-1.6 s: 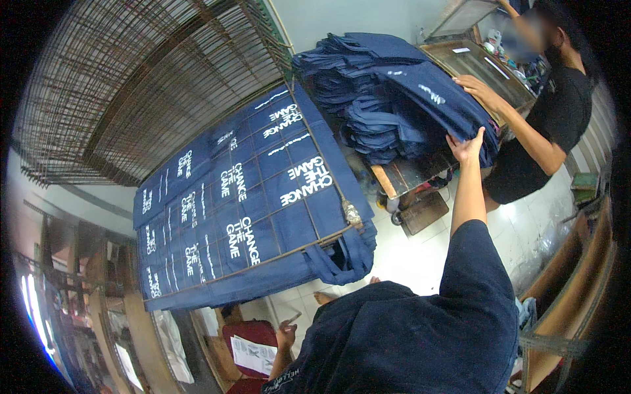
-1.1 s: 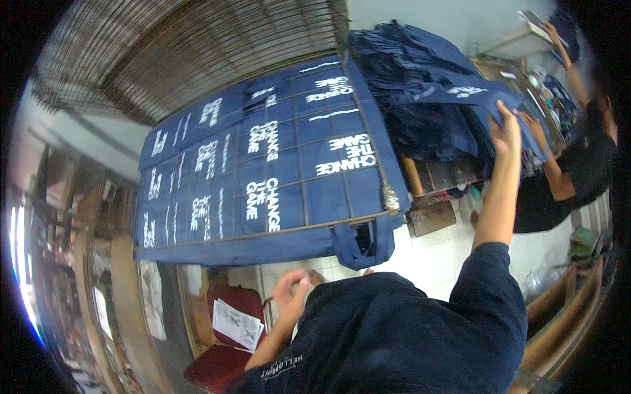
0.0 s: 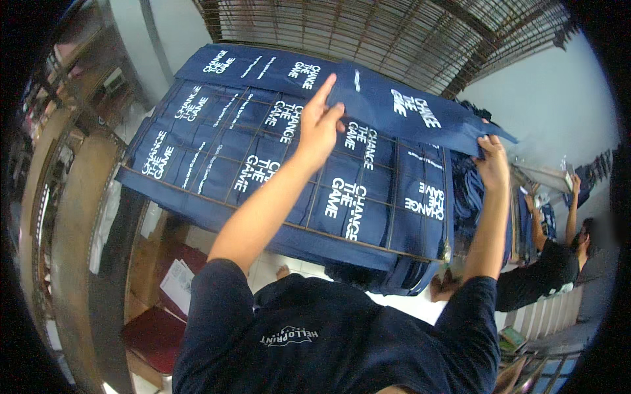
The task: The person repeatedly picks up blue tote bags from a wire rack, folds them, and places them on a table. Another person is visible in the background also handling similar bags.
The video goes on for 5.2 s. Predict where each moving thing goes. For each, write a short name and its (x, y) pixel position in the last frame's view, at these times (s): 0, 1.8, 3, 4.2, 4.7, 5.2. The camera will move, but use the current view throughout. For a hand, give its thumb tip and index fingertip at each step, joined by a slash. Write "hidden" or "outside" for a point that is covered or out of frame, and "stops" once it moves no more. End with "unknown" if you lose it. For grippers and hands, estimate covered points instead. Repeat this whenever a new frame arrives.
navy tote bag with white lettering: (409, 108) (363, 96) (370, 92) stops
navy tote bag with white lettering: hidden hidden hidden (488, 211) (522, 219) (522, 248)
left hand: (343, 109)/(335, 78) (231, 315)/(225, 314) (230, 288)/(227, 283) (258, 298)/(253, 293) (333, 232)/(332, 217) (496, 218)/(493, 199)
right hand: (480, 139)/(482, 122) (407, 119)/(416, 121) (479, 222)/(485, 227) (492, 241)/(490, 242) (537, 209)/(545, 190) (560, 240)/(566, 211)

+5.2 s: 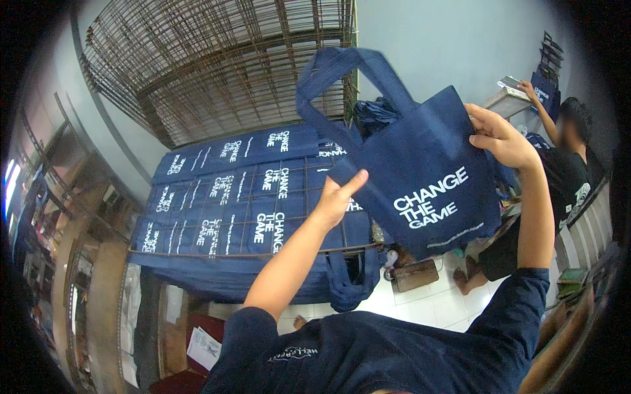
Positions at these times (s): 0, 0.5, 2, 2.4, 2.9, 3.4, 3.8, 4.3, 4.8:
navy tote bag with white lettering: (424, 182) (363, 142) (157, 202) (159, 200) (162, 198) stops
left hand: (364, 174)/(363, 161) (302, 96)/(316, 93) (140, 222)/(131, 221) (144, 222)/(135, 217) (146, 220)/(138, 215) (147, 220)/(138, 216) (148, 220)/(139, 217) stops
right hand: (472, 141)/(453, 108) (466, 219)/(451, 214) (189, 212)/(195, 197) (191, 212)/(193, 205) (192, 211)/(195, 203) (207, 203)/(211, 195) (248, 207)/(254, 201) (256, 212)/(261, 206) (263, 214)/(269, 208)

